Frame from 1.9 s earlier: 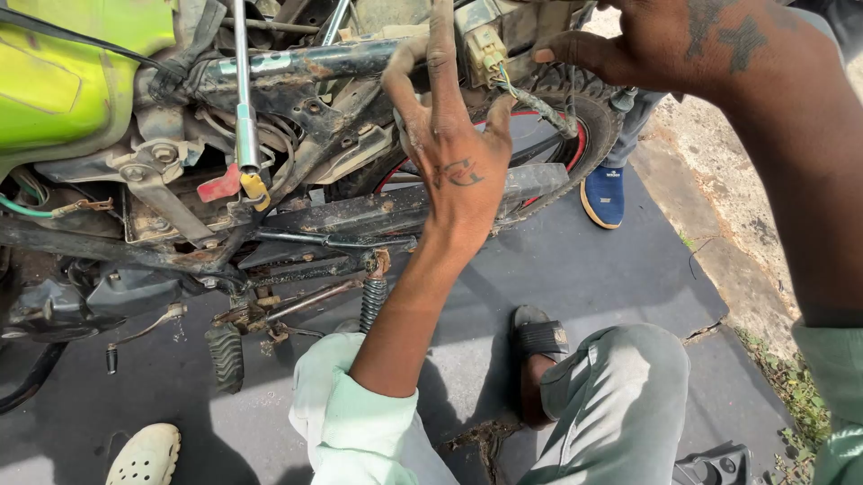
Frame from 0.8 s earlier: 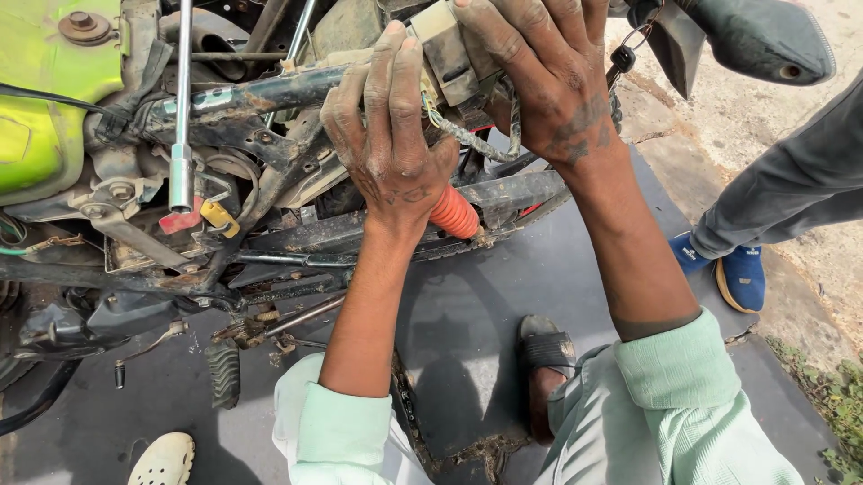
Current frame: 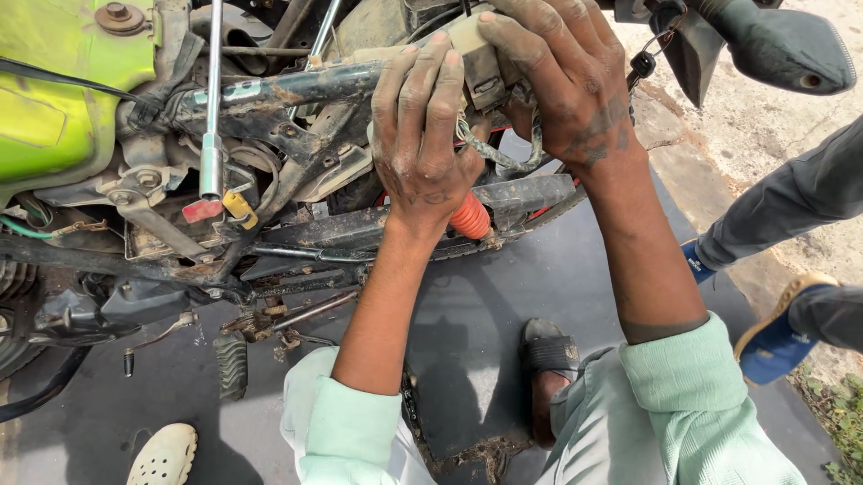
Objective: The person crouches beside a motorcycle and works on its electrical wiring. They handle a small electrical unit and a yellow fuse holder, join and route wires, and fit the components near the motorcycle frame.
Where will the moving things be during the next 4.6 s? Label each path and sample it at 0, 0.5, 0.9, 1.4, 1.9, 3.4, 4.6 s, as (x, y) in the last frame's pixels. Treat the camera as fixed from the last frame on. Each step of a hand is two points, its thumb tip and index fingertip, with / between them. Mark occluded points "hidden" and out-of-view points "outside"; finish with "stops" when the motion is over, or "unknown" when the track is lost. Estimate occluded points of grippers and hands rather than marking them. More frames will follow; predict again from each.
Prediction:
grey electrical unit with plug and cable: (483, 59) (489, 49) (476, 50) (476, 60) (494, 42) (438, 70) (492, 44)
left hand: (483, 100)/(458, 58) (510, 138)/(455, 47) (496, 136)/(445, 57) (454, 116)/(423, 28) (447, 107)/(441, 42) (498, 133)/(406, 44) (553, 82)/outside
right hand: (505, 89)/(496, 25) (555, 106)/(550, 25) (542, 167)/(523, 105) (544, 153)/(529, 101) (529, 59)/(536, 15) (590, 37)/(505, 33) (556, 69)/(556, 16)

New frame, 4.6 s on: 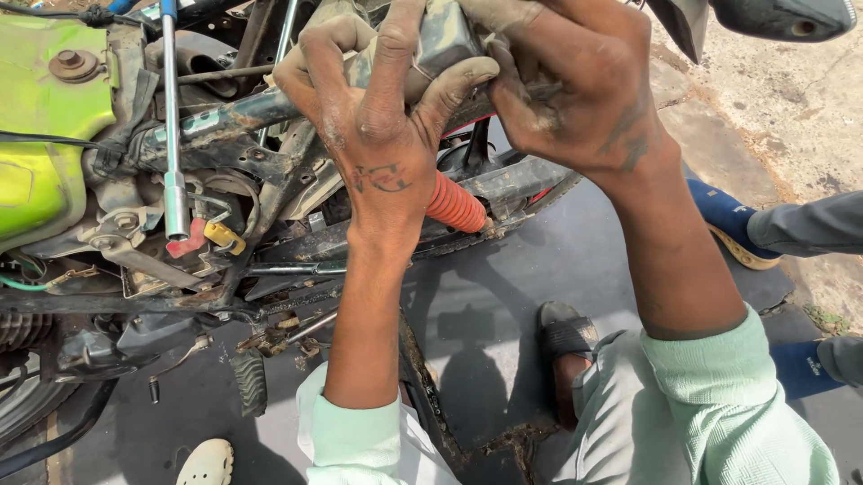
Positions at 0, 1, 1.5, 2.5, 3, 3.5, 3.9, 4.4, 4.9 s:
grey electrical unit with plug and cable: (425, 47) (358, 80) (394, 93) (358, 121) (371, 104) (382, 66) (361, 67) (407, 58) (425, 61)
left hand: (498, 78)/outside (316, 96)/(325, 46) (364, 99)/(369, 75) (331, 94)/(339, 95) (350, 89)/(346, 86) (324, 55)/(361, 51) (303, 37)/(343, 13) (397, 51)/(375, 46) (444, 70)/(413, 34)
right hand: (499, 63)/(485, 9) (489, 26)/(478, 18) (453, 92)/(417, 71) (485, 37)/(467, 33) (463, 120)/(458, 49) (457, 113)/(459, 42) (456, 111)/(456, 40) (475, 95)/(469, 39) (489, 68)/(490, 59)

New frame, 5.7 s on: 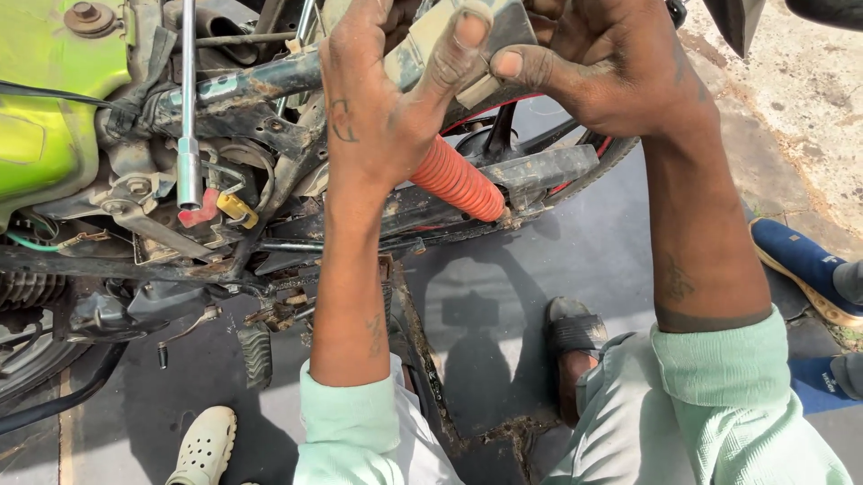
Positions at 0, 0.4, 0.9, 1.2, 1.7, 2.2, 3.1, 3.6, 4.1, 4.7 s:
grey electrical unit with plug and cable: (465, 47) (440, 25) (453, 28) (456, 30) (431, 27) (457, 61) (336, 149) (377, 195) (454, 201) (454, 30)
left hand: (492, 37)/(450, 4) (467, 49)/outside (458, 41)/outside (450, 41)/outside (404, 15)/outside (415, 36)/(420, 28) (220, 33)/(309, 70) (233, 54)/(361, 128) (362, 20)/(459, 68) (433, 68)/(417, 13)
right hand: (515, 77)/(507, 18) (513, 23)/(533, 32) (517, 77)/(544, 34) (493, 96)/(520, 32) (504, 76)/(514, 34) (505, 51)/(519, 36) (492, 75)/outside (486, 82)/(471, 22) (537, 175)/(474, 117) (560, 24)/(568, 19)

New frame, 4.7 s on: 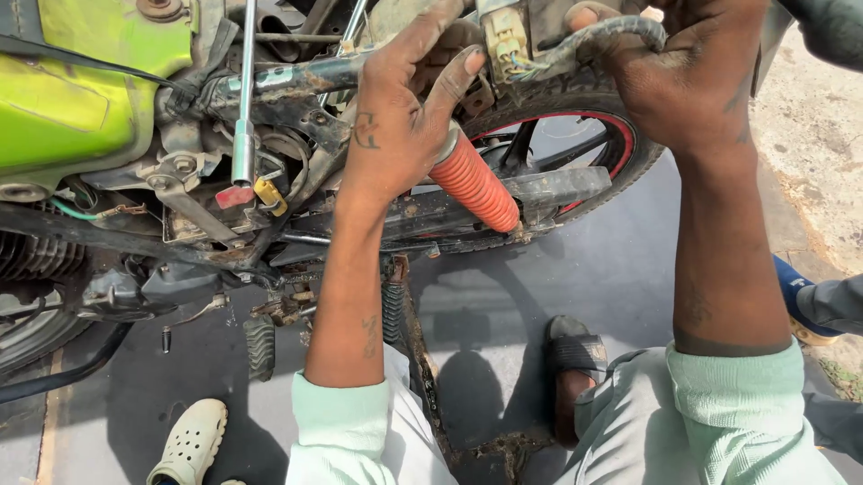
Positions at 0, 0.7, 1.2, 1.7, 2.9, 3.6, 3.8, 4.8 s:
grey electrical unit with plug and cable: (504, 30) (513, 53) (483, 54) (495, 44) (497, 28) (551, 23) (555, 27) (542, 25)
left hand: (482, 61)/(473, 10) (480, 45)/(481, 33) (452, 51)/(456, 31) (476, 55)/(440, 15) (482, 73)/(444, 12) outside/(519, 27) (536, 10)/(527, 33) (567, 62)/(531, 19)
right hand: (602, 34)/(612, 29) (566, 51)/(575, 42) (524, 110)/(561, 54) (549, 72)/(562, 47) (537, 92)/(554, 29) (551, 103)/(555, 34) (541, 98)/(556, 34) (529, 120)/(554, 44)

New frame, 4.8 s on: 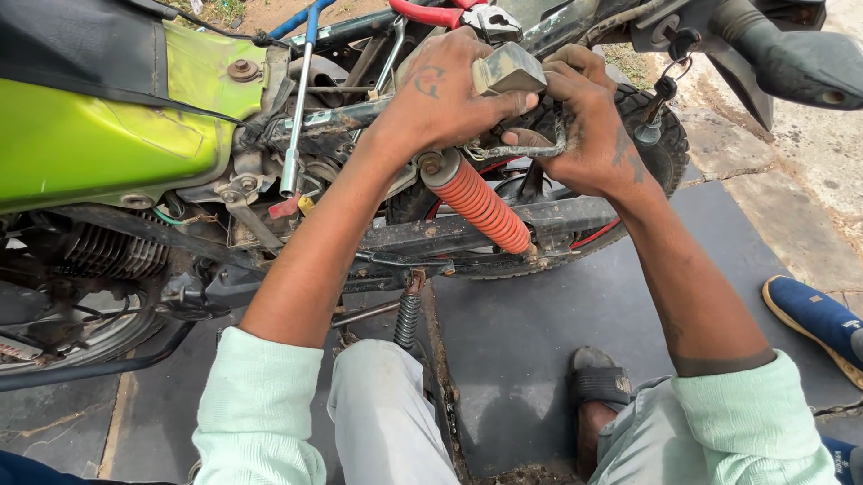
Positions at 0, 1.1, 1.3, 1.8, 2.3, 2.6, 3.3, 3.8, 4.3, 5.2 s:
grey electrical unit with plug and cable: (507, 75) (510, 78) (507, 80) (505, 83) (514, 85) (511, 81) (513, 82) (499, 85) (492, 96) (503, 105)
left hand: (529, 102)/(502, 71) (541, 106)/(497, 61) (534, 105)/(493, 68) (535, 100)/(494, 78) (539, 103)/(487, 91) (540, 103)/(495, 67) (539, 109)/(501, 57) (528, 101)/(497, 80) (516, 102)/(498, 85) unknown
right hand: (499, 148)/(517, 90) (512, 134)/(520, 113) (515, 131)/(524, 114) (507, 132)/(520, 112) (511, 128)/(518, 107) (505, 124)/(531, 90) (498, 136)/(513, 81) (487, 140)/(498, 77) (497, 137)/(509, 96) (524, 132)/(560, 121)

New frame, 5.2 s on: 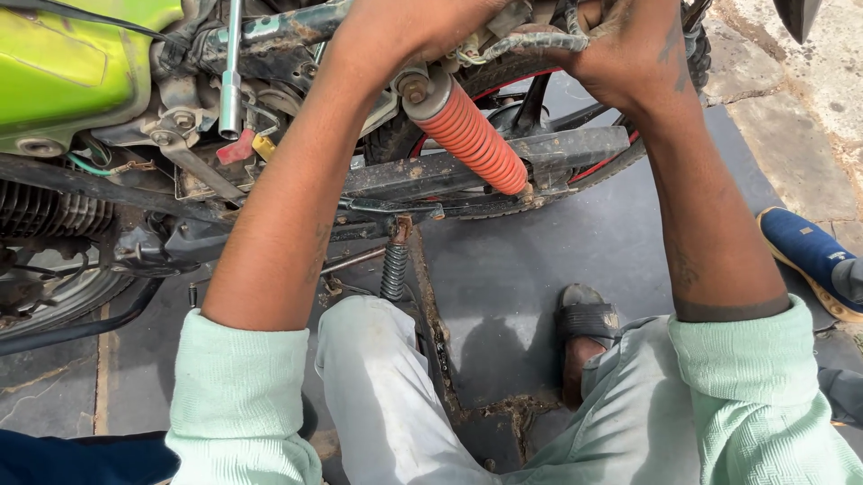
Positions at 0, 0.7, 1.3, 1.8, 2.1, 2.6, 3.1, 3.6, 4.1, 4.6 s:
grey electrical unit with plug and cable: (506, 13) (493, 9) (478, 4) (495, 19) (502, 22) (509, 19) (510, 18) (504, 8) outside outside
right hand: (532, 52)/(577, 37) (530, 36)/(547, 12) (563, 47)/outside (546, 49)/outside (549, 54)/(556, 0) (552, 60)/outside (522, 73)/outside (524, 56)/outside outside outside

